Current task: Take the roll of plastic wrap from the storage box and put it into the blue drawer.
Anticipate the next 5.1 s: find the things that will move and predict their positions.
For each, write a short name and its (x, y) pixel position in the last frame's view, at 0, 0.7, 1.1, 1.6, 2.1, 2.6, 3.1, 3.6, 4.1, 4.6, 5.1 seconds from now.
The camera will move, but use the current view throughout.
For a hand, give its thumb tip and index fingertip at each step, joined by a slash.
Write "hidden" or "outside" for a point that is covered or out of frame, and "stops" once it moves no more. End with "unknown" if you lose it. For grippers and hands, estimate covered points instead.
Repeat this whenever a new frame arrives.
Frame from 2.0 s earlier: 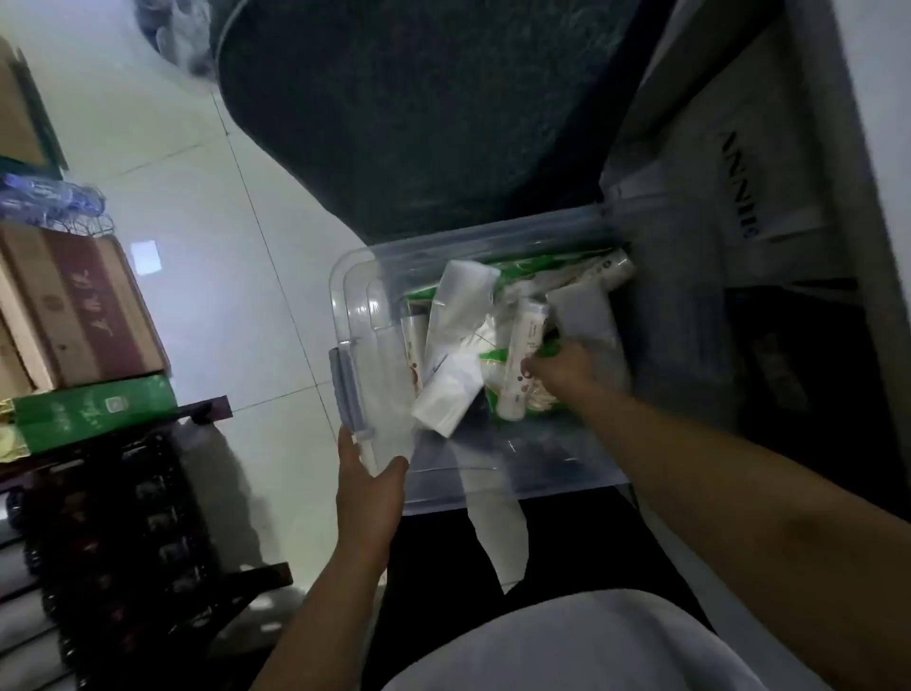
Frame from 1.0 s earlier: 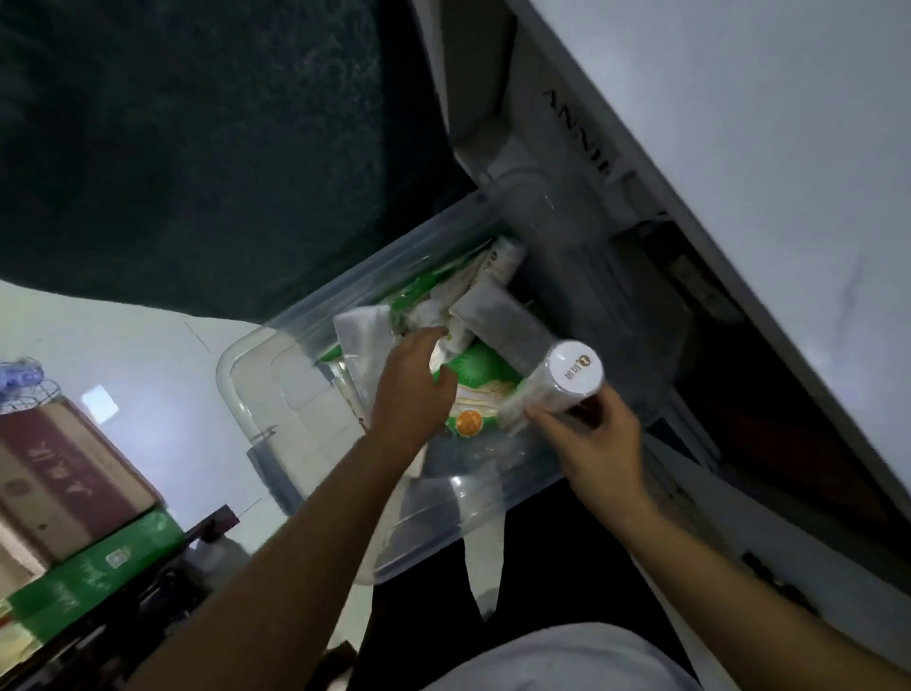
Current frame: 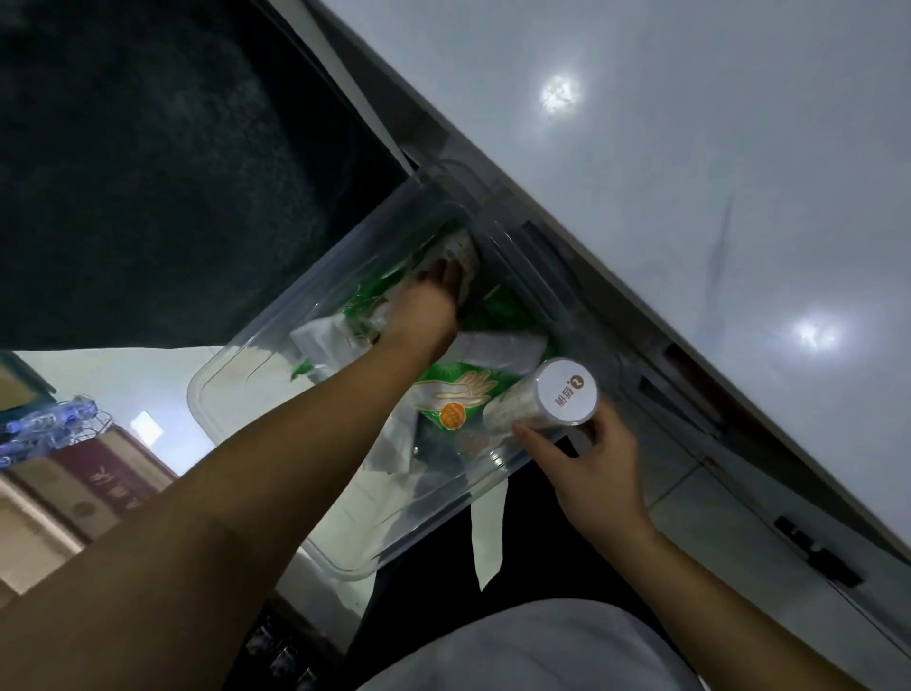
roll of plastic wrap with printed label: (541, 402) (515, 490) outside outside outside hidden outside outside outside stops
roll of plastic wrap with printed label: (450, 268) (262, 528) (333, 673) outside outside hidden hidden hidden hidden outside outside
left hand: (445, 311)/(448, 272) (249, 581)/(187, 510) outside/(282, 660) outside outside unknown
right hand: (513, 429)/(542, 391) (480, 546)/(512, 473) outside outside outside unknown

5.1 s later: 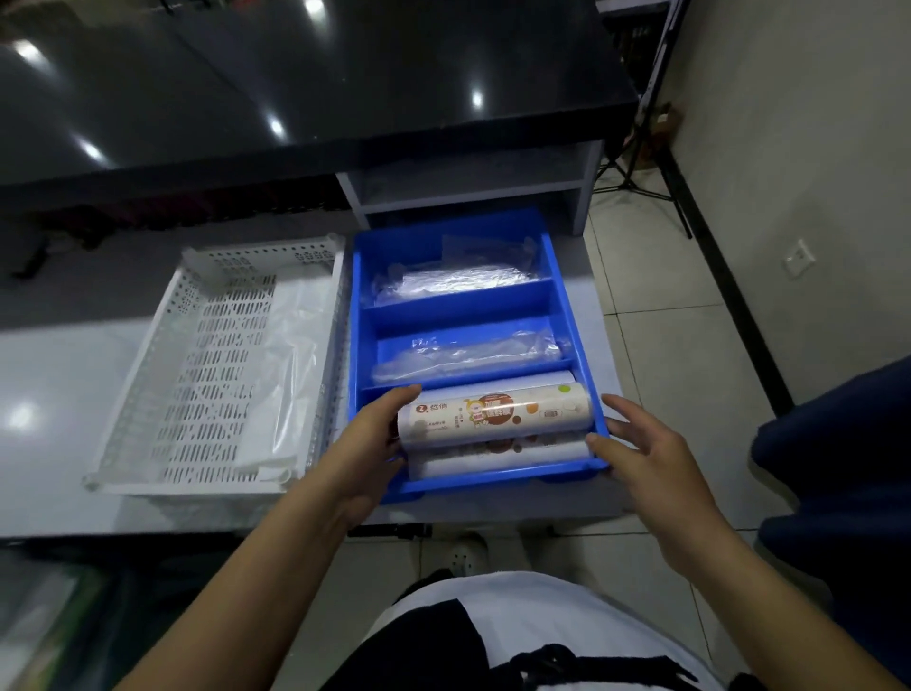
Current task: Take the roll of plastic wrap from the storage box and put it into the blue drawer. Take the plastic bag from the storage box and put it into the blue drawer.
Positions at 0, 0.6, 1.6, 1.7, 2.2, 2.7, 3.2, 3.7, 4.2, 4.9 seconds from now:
left hand: (422, 390)/(436, 406) (310, 492)/(307, 406) (292, 471)/(319, 409) (305, 477)/(320, 409) (429, 581)/(380, 481) outside/(158, 674) outside outside outside outside
right hand: (587, 430)/(598, 390) (542, 450)/(551, 405) (553, 428)/(560, 388) (543, 431)/(552, 391) (476, 559)/(468, 466) outside/(265, 618) outside outside outside outside

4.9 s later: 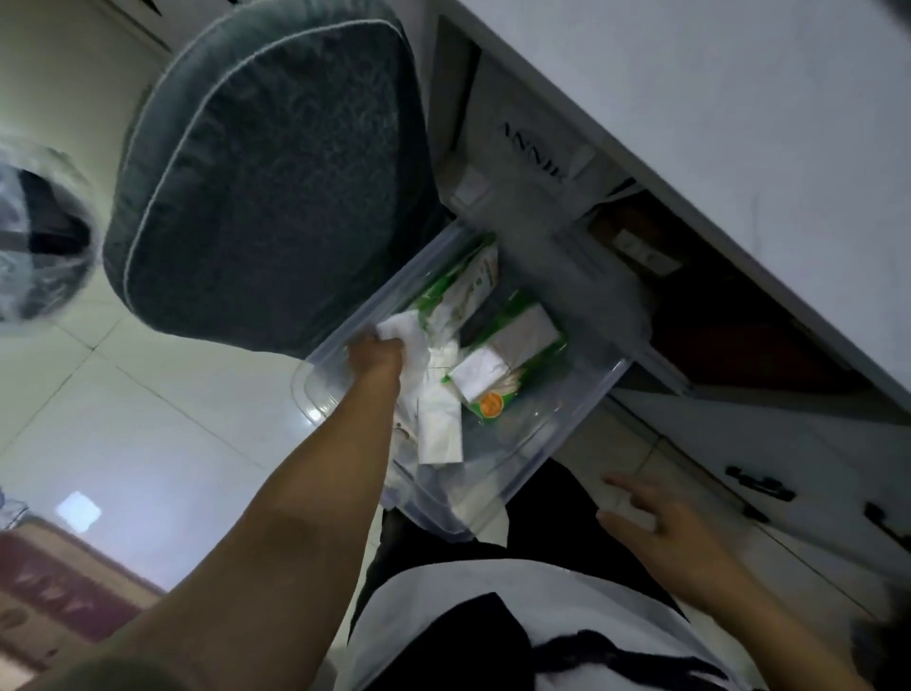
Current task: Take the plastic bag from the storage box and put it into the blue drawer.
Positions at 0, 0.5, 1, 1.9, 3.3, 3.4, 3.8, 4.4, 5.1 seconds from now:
folded bundle of clear plastic bags: (403, 349) (410, 350) (479, 391) (543, 423) (462, 411) (459, 413) (437, 403) (410, 407) (582, 511)
bundle of plastic bags with rubber band: (504, 352) (504, 352) (504, 352) (504, 352) (504, 352) (504, 352) (500, 352) (498, 354) (658, 519)
left hand: (394, 335)/(382, 342) (402, 353)/(403, 351) (395, 377)/(401, 349) (551, 405)/(529, 388) (484, 415)/(451, 389) (480, 412)/(449, 391) (449, 409)/(423, 390) (421, 423)/(389, 395) (640, 538)/(636, 467)
right hand: (600, 512)/(596, 475) (573, 438)/(567, 406) (539, 378)/(512, 376) (563, 423)/(527, 400) (535, 372)/(535, 353) (532, 367)/(527, 343) (506, 350)/(489, 338) (519, 347)/(517, 349) (719, 574)/(713, 549)

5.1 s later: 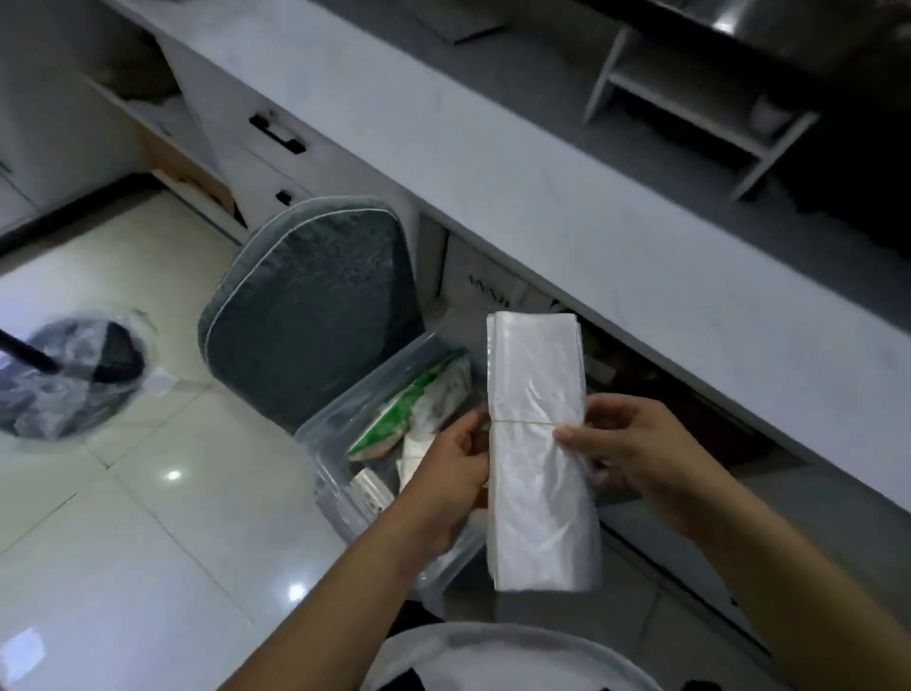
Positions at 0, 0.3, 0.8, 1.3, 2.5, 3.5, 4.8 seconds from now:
folded bundle of clear plastic bags: (492, 453) (704, 666) outside outside outside outside outside
bundle of plastic bags with rubber band: (541, 449) (725, 632) outside outside outside outside outside
left hand: (528, 459)/(523, 415) (685, 609)/(674, 559) outside outside outside outside outside
right hand: (559, 444)/(558, 435) (708, 593)/(715, 580) outside outside outside outside outside

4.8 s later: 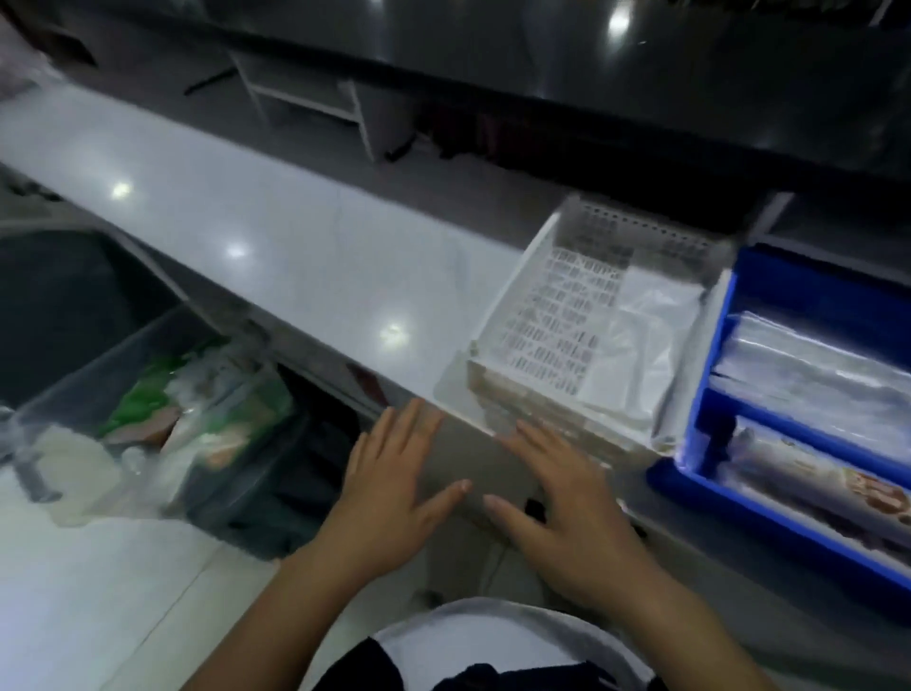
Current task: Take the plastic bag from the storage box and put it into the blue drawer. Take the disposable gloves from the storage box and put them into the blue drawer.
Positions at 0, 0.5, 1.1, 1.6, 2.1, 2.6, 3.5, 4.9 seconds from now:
green disposable glove pack with price sticker: (154, 396) (154, 396) (154, 396) (154, 396) (170, 379) (123, 370) (46, 356) (218, 442)
green disposable glove pack: (235, 423) (235, 423) (235, 423) (235, 423) (235, 423) (235, 423) hidden (200, 400)
left hand: (476, 476)/(448, 400) (179, 529)/(153, 492) (0, 464)/outside (101, 417)/(93, 407) (123, 407)/(128, 404) (68, 400)/(83, 394) outside (174, 419)/(183, 413)
right hand: (492, 490)/(499, 423) (209, 500)/(223, 452) (109, 415)/(130, 405) (166, 425)/(190, 411) (104, 435)/(138, 424) (81, 411)/(109, 398) (17, 358)/(38, 348) (196, 452)/(199, 437)

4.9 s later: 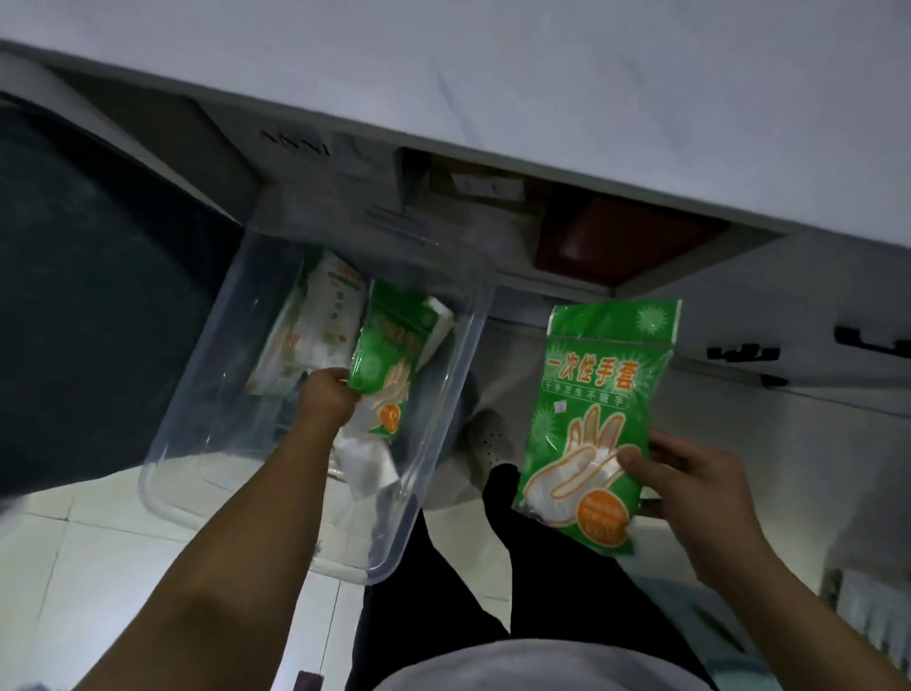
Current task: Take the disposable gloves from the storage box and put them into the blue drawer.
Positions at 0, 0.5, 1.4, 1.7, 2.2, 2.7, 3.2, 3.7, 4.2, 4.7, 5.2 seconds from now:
green disposable glove pack with price sticker: (598, 423) (664, 370) outside outside outside (870, 96) (901, 57) outside outside outside outside
green disposable glove pack: (389, 359) (416, 372) outside outside outside outside outside hidden hidden hidden hidden
left hand: (359, 395)/(354, 381) (366, 453)/(359, 422) (890, 180)/(910, 149) (878, 122)/(902, 104) (721, 39)/outside outside outside outside outside outside outside
right hand: (623, 456)/(621, 436) (724, 416)/(721, 385) outside outside outside outside outside outside outside outside outside

